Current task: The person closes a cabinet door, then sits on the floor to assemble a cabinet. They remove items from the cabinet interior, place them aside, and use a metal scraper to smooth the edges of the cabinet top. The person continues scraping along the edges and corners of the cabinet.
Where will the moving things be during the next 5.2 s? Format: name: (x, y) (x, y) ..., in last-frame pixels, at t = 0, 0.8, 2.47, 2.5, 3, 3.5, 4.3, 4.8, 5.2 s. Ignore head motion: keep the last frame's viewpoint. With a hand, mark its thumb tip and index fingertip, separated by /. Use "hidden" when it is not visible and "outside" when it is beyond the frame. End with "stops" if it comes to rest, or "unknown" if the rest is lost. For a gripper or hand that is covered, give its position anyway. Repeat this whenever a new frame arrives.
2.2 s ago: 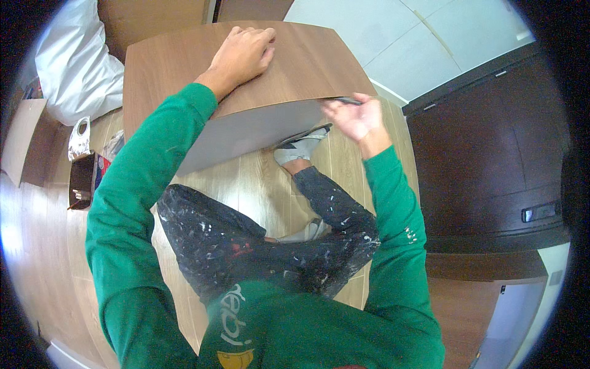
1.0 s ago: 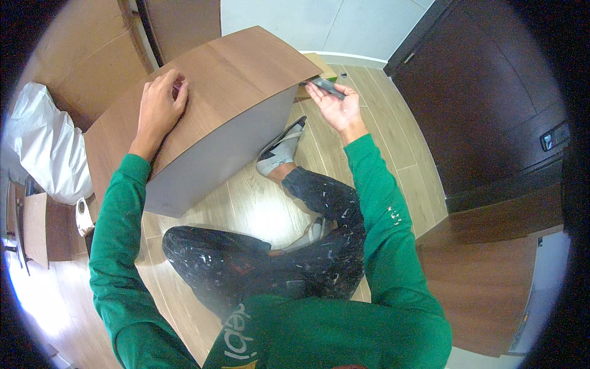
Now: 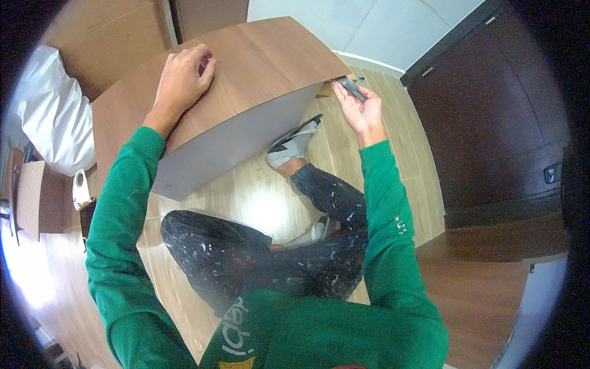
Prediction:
metal scraper blade: (353, 89) (296, 109) (342, 87) (338, 90) (348, 81) (342, 89) (333, 88) (317, 92) (306, 97)
right hand: (359, 88)/(341, 81) (301, 104)/(283, 100) (350, 84)/(334, 77) (348, 85)/(332, 78) (355, 82)/(338, 74) (353, 84)/(336, 77) (346, 82)/(329, 76) (336, 82)/(312, 80) (322, 87)/(297, 86)

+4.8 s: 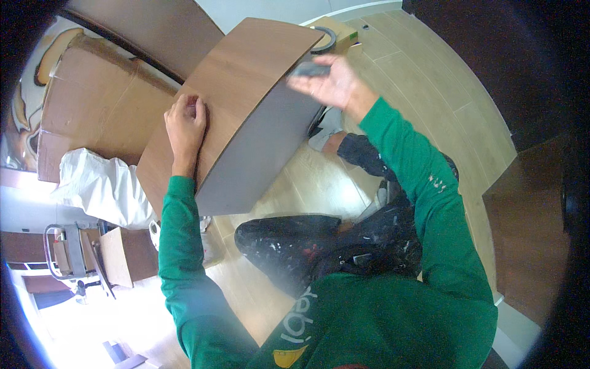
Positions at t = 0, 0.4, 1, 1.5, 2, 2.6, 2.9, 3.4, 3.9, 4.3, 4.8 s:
metal scraper blade: (311, 70) (301, 81) (298, 89) (274, 116) (262, 128) (329, 55) (323, 58) (329, 51) (326, 52) (306, 73) (369, 132)
left hand: (201, 100)/(197, 100) (201, 100)/(198, 99) (203, 99)/(199, 99) (203, 99)/(198, 98) (202, 100)/(197, 99) (199, 101)/(195, 100) (198, 100)/(194, 99) (199, 99)/(195, 100) (199, 98)/(196, 99) (198, 99)/(194, 99) (274, 126)/(280, 114)
right hand: (319, 52)/(301, 62) (308, 65)/(289, 75) (298, 82)/(279, 91) (281, 102)/(263, 113) (269, 111)/(255, 118) (337, 43)/(318, 47) (331, 44)/(312, 48) (332, 45)/(314, 51) (327, 49)/(309, 55) (308, 68)/(287, 73) (374, 126)/(365, 124)

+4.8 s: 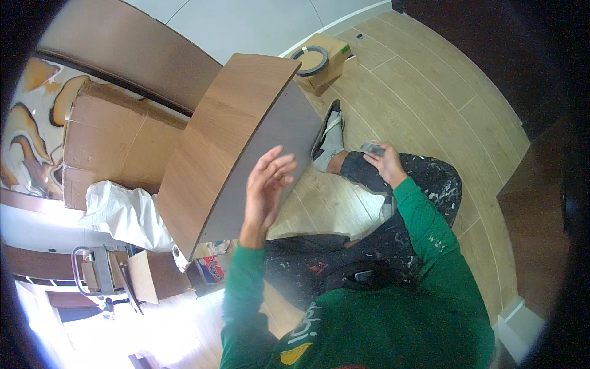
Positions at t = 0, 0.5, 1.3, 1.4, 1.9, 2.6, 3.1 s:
left hand: (268, 165)/(274, 151) (267, 114)/(273, 98) (268, 101)/(283, 89) (258, 114)/(274, 101) (218, 182)/(239, 162) (241, 157)/(259, 138) (289, 90)/(289, 85)

